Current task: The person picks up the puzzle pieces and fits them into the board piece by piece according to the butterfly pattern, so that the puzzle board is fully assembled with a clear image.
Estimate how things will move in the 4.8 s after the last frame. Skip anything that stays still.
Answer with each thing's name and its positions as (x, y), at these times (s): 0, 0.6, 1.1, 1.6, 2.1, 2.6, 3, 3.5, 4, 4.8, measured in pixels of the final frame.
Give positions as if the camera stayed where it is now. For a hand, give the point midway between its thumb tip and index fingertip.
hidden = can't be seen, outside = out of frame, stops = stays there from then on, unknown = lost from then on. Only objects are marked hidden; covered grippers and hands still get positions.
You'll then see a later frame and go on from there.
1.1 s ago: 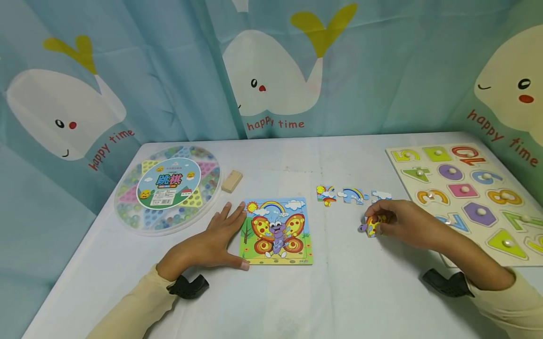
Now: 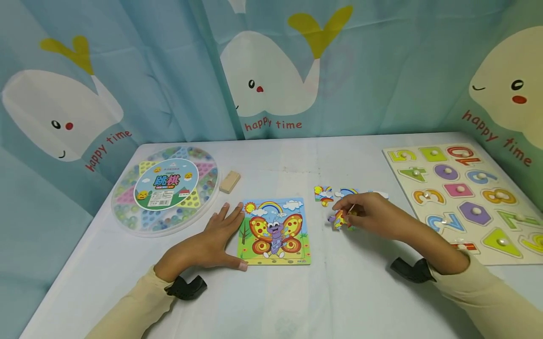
purple butterfly face puzzle piece: (339, 219) (319, 216) (306, 218) (292, 223) (284, 226) (282, 228) stops
right hand: (351, 216) (332, 212) (317, 213) (304, 217) (296, 223) (295, 226) (296, 225) (297, 227) (297, 227) (299, 223)

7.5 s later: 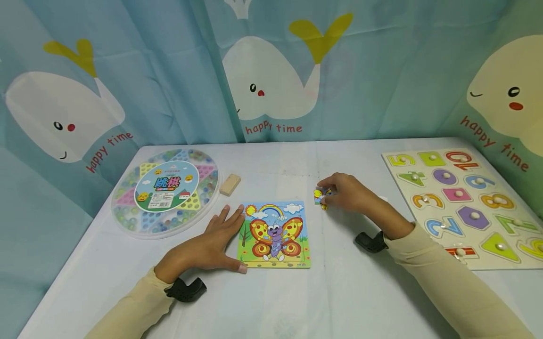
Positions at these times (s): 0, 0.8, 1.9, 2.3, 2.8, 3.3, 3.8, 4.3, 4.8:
sun puzzle piece: (322, 197) (322, 199) (320, 200) (314, 198) (302, 198) (285, 199) (271, 204) (257, 209) (252, 211)
right hand: (331, 194) (332, 197) (331, 193) (325, 190) (313, 190) (295, 191) (281, 196) (268, 200) (261, 207)

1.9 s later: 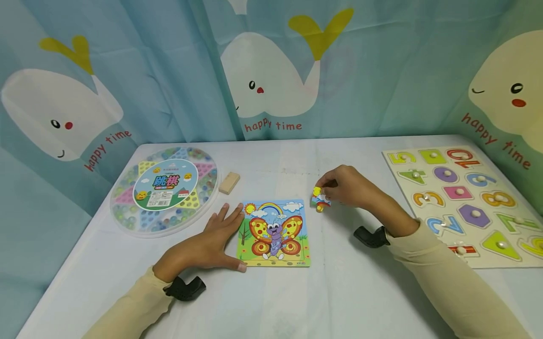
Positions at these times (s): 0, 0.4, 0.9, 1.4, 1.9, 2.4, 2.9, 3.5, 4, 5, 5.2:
sun puzzle piece: (320, 199) (314, 197) (302, 196) (284, 198) (271, 202) (256, 207) (251, 210) stops
right hand: (331, 191) (325, 189) (313, 188) (295, 190) (281, 194) (267, 199) (260, 206) (262, 208) stops

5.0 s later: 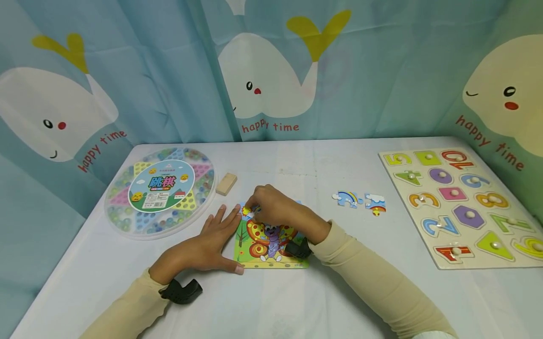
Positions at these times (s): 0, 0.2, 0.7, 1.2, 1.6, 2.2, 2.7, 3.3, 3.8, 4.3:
right hand: (259, 215) (261, 211) (269, 206) (285, 201) (297, 198) (324, 194) (339, 192) (353, 193) stops

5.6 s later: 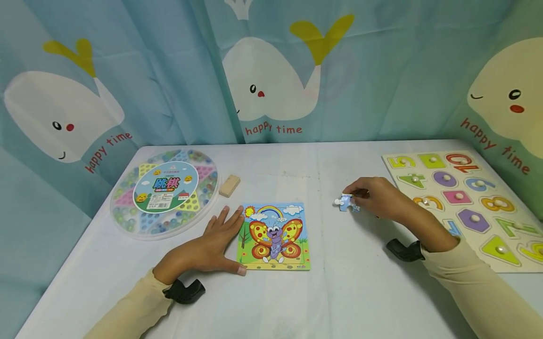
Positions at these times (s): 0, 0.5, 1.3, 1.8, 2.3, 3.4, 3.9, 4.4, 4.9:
rainbow puzzle piece: (346, 202) (337, 202) (311, 201) (291, 206) (274, 213) stops
right hand: (360, 198) (352, 197) (324, 196) (304, 201) (287, 207) (280, 209) (279, 212) stops

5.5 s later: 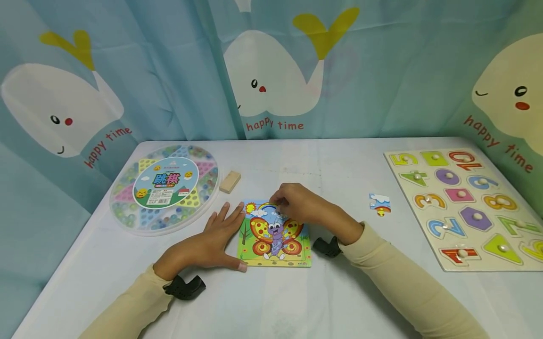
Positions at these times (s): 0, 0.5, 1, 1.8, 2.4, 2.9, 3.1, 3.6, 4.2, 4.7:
right hand: (285, 207) (297, 200) (316, 199) (346, 199) (365, 199) (379, 197) (385, 197) (386, 198) stops

